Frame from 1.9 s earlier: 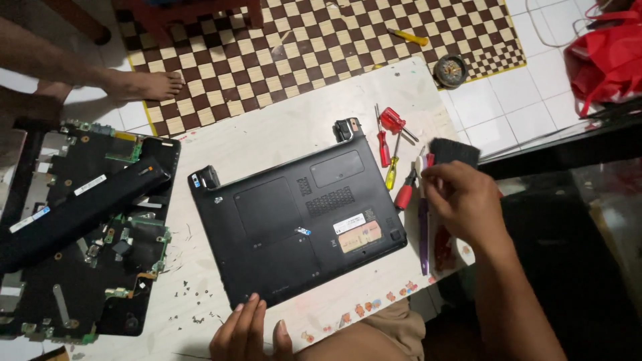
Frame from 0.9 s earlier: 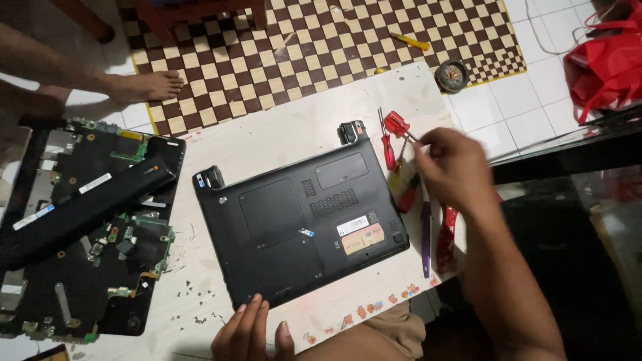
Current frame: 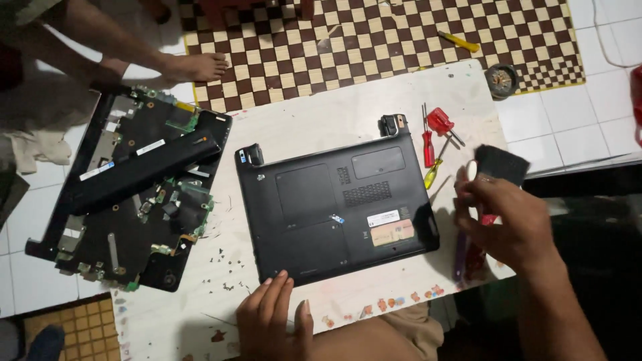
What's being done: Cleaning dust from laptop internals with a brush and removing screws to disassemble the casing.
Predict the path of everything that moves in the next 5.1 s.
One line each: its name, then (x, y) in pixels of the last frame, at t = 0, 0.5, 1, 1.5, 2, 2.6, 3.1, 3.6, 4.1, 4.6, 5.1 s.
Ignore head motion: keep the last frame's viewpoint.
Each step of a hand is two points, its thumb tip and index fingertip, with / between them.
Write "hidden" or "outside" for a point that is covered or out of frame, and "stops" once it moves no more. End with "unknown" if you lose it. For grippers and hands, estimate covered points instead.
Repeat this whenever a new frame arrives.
large screwdriver with red and black handle: (473, 213) (407, 240) (369, 219) (358, 226) (353, 226) (346, 229) (338, 233) (338, 230) (347, 225) (343, 225) (349, 225)
left hand: (303, 305)/(291, 282) (305, 302)/(292, 281) (307, 305)/(293, 280) (307, 305)/(293, 281) (306, 307)/(294, 282) (304, 308)/(291, 284) (338, 242)/(340, 225) (350, 231)/(344, 229) (344, 229)/(349, 216) (360, 242)/(350, 219) (357, 233)/(346, 217)
right hand: (458, 212)/(462, 194) (412, 250)/(418, 231) (366, 225)/(373, 210) (358, 235)/(357, 219) (341, 227)/(348, 215) (337, 241)/(332, 198) (350, 253)/(330, 242) (357, 246)/(324, 217) (333, 249)/(338, 217) (341, 233)/(335, 217) (342, 238)/(343, 220)

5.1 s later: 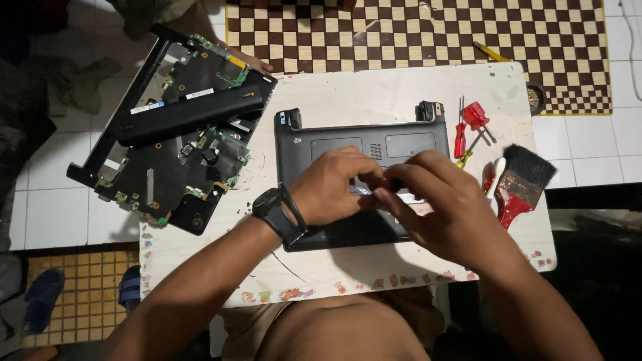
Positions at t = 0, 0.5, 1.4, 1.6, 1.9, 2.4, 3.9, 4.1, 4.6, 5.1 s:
large screwdriver with red and black handle: (386, 185) (413, 233) (404, 228) (405, 228) (404, 228) (394, 234) (395, 237) (388, 236) (372, 232) (384, 231)
left hand: (385, 202)/(377, 185) (352, 233)/(358, 223) (349, 229)/(359, 205) stops
right hand: (380, 193)/(385, 176) (418, 236)/(430, 228) (413, 229)/(421, 221) (413, 231)/(424, 220) (410, 231)/(423, 220) (402, 240)/(402, 228) (387, 240)/(417, 237) (384, 241)/(405, 237) (400, 252)/(370, 230) (399, 221)/(401, 236)

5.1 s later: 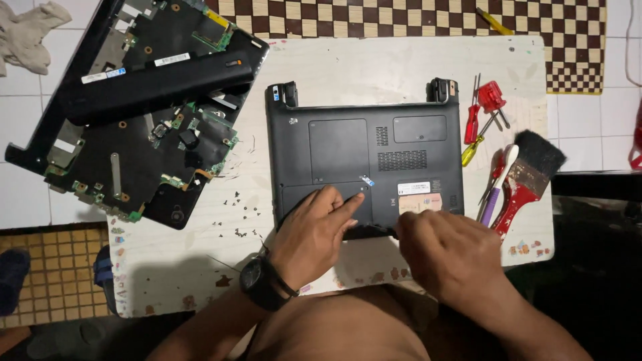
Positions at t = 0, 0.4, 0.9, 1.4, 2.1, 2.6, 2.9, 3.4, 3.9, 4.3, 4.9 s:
large screwdriver with red and black handle: (395, 232) (393, 233) (387, 231) (395, 232) (398, 232) (410, 237) (400, 233) (406, 235) stops
left hand: (349, 220)/(365, 194) (350, 222)/(364, 195) (337, 224)/(363, 195) (335, 221)/(365, 196) (345, 220)/(364, 195) (332, 220)/(364, 193) (340, 219)/(366, 194) (350, 219)/(366, 195) (341, 241)/(334, 172) (343, 239)/(334, 186) (343, 235)/(328, 195)
right hand: (413, 221)/(414, 237) (389, 241)/(399, 231) (392, 251)/(394, 242) (387, 233)/(390, 203) (406, 257)/(396, 230) (391, 264)/(405, 207) (404, 257)/(398, 229) (417, 261)/(407, 241) (400, 251)/(397, 218) (410, 253)/(399, 230) (394, 241)/(403, 222)

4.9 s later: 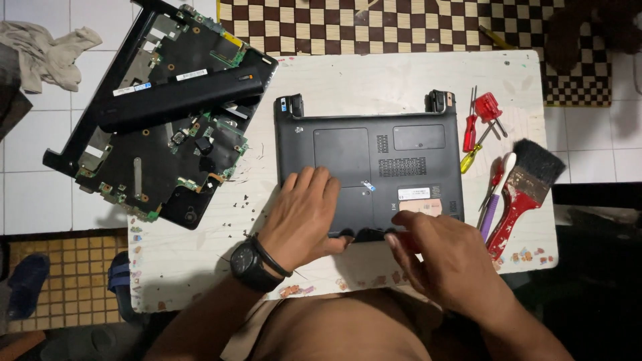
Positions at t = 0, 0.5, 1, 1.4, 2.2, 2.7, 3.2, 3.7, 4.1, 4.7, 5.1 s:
large screwdriver with red and black handle: (403, 239) (420, 227) (417, 202) (416, 201) (392, 181) (385, 184) (388, 185) (396, 179) (437, 212) (408, 263) (408, 264)
laptop drive bay cover, black with grey underside: (345, 213) (345, 213) (345, 213) (345, 213) (345, 213) (345, 213) (345, 213) (345, 213) (345, 213) (345, 213) (361, 210)
left hand: (345, 237)/(330, 199) (351, 244)/(338, 193) (347, 244)/(340, 193) (347, 242)/(341, 194) (384, 189)/(377, 186) (369, 196)/(373, 190) (385, 190)/(383, 184) (388, 191)/(389, 175) (345, 249)/(339, 186) (353, 242)/(341, 190) (355, 244)/(344, 188)
right hand: (391, 240)/(399, 222) (419, 234)/(419, 223) (409, 200)/(407, 191) (405, 200)/(410, 195) (382, 190)/(386, 178) (399, 197)/(380, 169) (397, 197)/(385, 162) (388, 192)/(397, 177) (435, 210)/(419, 201) (395, 224)/(374, 222) (395, 225)/(370, 224)

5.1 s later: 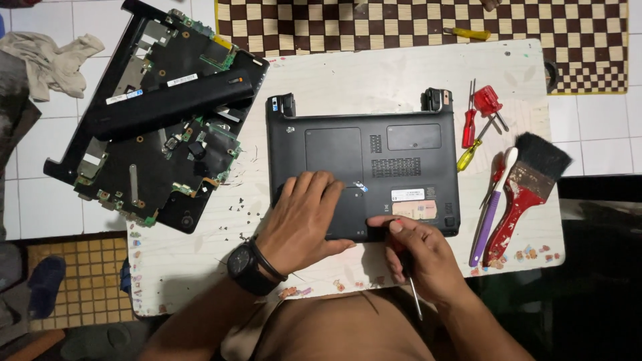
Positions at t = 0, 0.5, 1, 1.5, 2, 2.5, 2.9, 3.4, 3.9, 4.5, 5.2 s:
large screwdriver with red and black handle: (407, 263) (412, 246) (418, 243) (412, 237) (435, 229) (487, 175) (475, 177) stops
laptop drive bay cover, black with grey underside: (343, 214) (347, 216) (355, 228) (361, 221) (350, 244) (359, 253) (396, 253) (394, 254) (370, 259) (345, 281) (317, 280)
white and purple toothbrush: (493, 203) (493, 203) (493, 203) (493, 203) (493, 203) (493, 203) (493, 203) (510, 201) (534, 214) (400, 248) (376, 247)
left hand: (353, 243)/(340, 187) (358, 245)/(344, 190) (372, 256)/(358, 193) (376, 251)/(355, 188) (379, 262)/(360, 188) (307, 199)/(366, 201) (308, 202)/(369, 203) (305, 202)/(375, 212) (306, 204)/(374, 217) (302, 212)/(370, 224) (302, 204)/(366, 211)
right hand: (392, 224)/(368, 223) (410, 214)/(388, 218) (416, 217)/(409, 223) (389, 229)/(390, 243) (422, 227)/(403, 226) (483, 177)/(497, 146) (469, 175)/(493, 144) (489, 205)/(506, 216) (506, 224)/(507, 225) (391, 287)/(397, 241) (389, 258)/(384, 231)

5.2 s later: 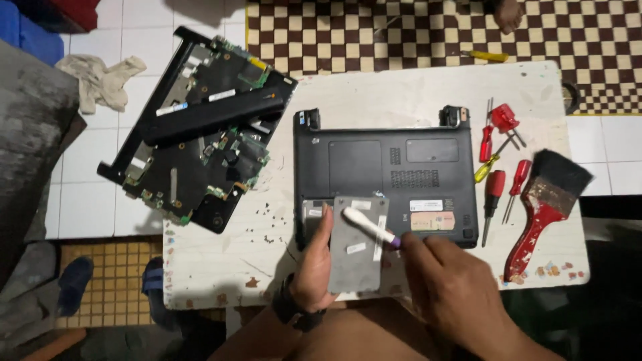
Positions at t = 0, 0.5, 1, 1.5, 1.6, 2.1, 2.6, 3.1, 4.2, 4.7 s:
laptop drive bay cover, black with grey underside: (358, 245) (345, 226) (319, 202) (321, 205) (325, 205) (328, 209) (331, 213) (332, 215) (347, 224) (357, 223)
white and purple toothbrush: (398, 244) (413, 252) (413, 255) (423, 249) (382, 278) (376, 274) (370, 273) (366, 273) (377, 255) (378, 252)
left hand: (326, 208)/(386, 218) (301, 195)/(366, 187) (263, 198)/(323, 160) (265, 199)/(328, 163) (270, 196)/(339, 170) (275, 201)/(342, 176) (281, 204)/(343, 176) (283, 207)/(344, 178) (302, 205)/(345, 172) (313, 204)/(360, 173)
right hand: (408, 265)/(404, 238) (427, 273)/(418, 244) (423, 276)/(413, 261) (426, 266)/(420, 253) (391, 293)/(382, 267) (384, 288)/(375, 265) (377, 286)/(369, 267) (373, 288)/(366, 260) (397, 280)/(385, 269) (392, 266)/(384, 258)

